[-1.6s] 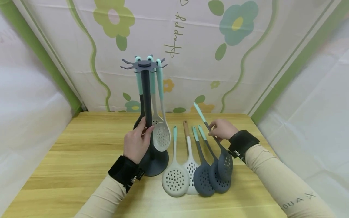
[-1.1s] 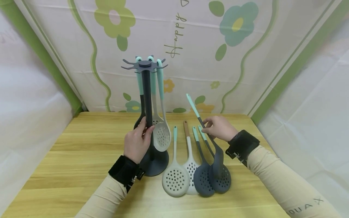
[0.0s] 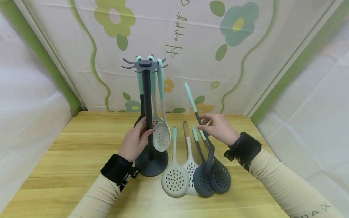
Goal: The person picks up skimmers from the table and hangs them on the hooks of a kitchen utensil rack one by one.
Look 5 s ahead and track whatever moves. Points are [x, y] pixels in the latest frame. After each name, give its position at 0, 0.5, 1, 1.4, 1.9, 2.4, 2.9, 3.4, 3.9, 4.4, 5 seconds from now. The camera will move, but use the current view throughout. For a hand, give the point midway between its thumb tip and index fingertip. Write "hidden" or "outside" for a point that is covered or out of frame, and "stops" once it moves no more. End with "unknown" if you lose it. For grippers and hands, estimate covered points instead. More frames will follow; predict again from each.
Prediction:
dark gray skimmer with mint handle: [204, 131] [199, 124] [195, 117] [192, 112] [187, 111] [186, 111] [185, 112] [184, 113] [182, 113] [180, 115] [175, 117]
right hand: [198, 123] [197, 118] [193, 115] [189, 111] [185, 109] [183, 110] [182, 111] [181, 111] [180, 112] [177, 113] [172, 115]

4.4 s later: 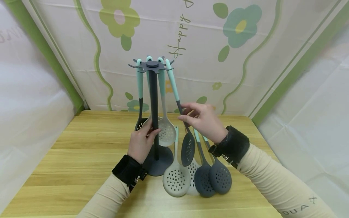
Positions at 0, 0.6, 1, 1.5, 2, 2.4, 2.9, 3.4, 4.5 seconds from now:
dark gray skimmer with mint handle: [182, 115] [177, 117] [173, 118] [170, 115] stops
right hand: [179, 114] [174, 116] [170, 116] [167, 115] [168, 114] [168, 114] [172, 114] [180, 114] [200, 125]

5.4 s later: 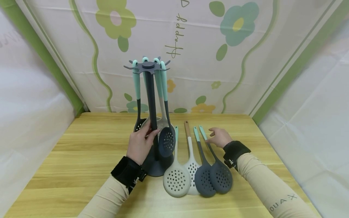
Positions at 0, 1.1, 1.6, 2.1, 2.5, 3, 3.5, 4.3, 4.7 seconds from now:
dark gray skimmer with mint handle: [216, 160] [216, 160] [216, 160] [216, 159] [216, 159] [216, 158] [216, 152] [215, 146] [216, 146]
right hand: [208, 136] [208, 147] [209, 151] [209, 151] [209, 150] [209, 149] [210, 143] [208, 135] [209, 133]

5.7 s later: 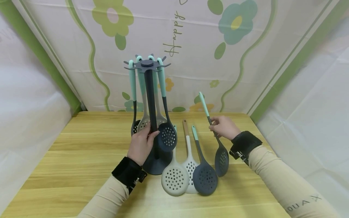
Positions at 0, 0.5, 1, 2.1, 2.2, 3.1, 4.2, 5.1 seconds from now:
dark gray skimmer with mint handle: [216, 136] [213, 132] [211, 129] [202, 125] [201, 125] [192, 120] [182, 115] [180, 115]
right hand: [210, 125] [208, 123] [207, 120] [199, 118] [198, 118] [189, 113] [179, 111] [176, 112]

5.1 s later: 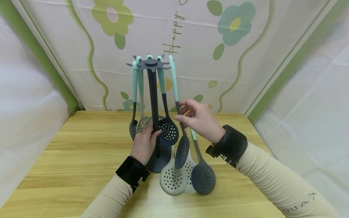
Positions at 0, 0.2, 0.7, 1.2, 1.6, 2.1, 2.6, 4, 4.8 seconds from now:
dark gray skimmer with mint handle: [179, 115] [179, 115] [179, 115] [176, 115] [173, 115] [171, 114] stops
right hand: [176, 112] [176, 112] [175, 111] [172, 112] [169, 113] [169, 111] [168, 110] [168, 113] [190, 124]

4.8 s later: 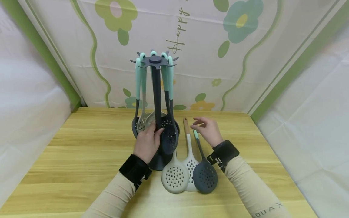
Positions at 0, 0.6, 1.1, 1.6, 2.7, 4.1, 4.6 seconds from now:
dark gray skimmer with mint handle: [204, 159] [204, 159] [204, 159] [204, 159] [204, 159] [210, 147] [210, 140]
right hand: [193, 123] [200, 136] [200, 140] [200, 144] [198, 147] [204, 131] [203, 126]

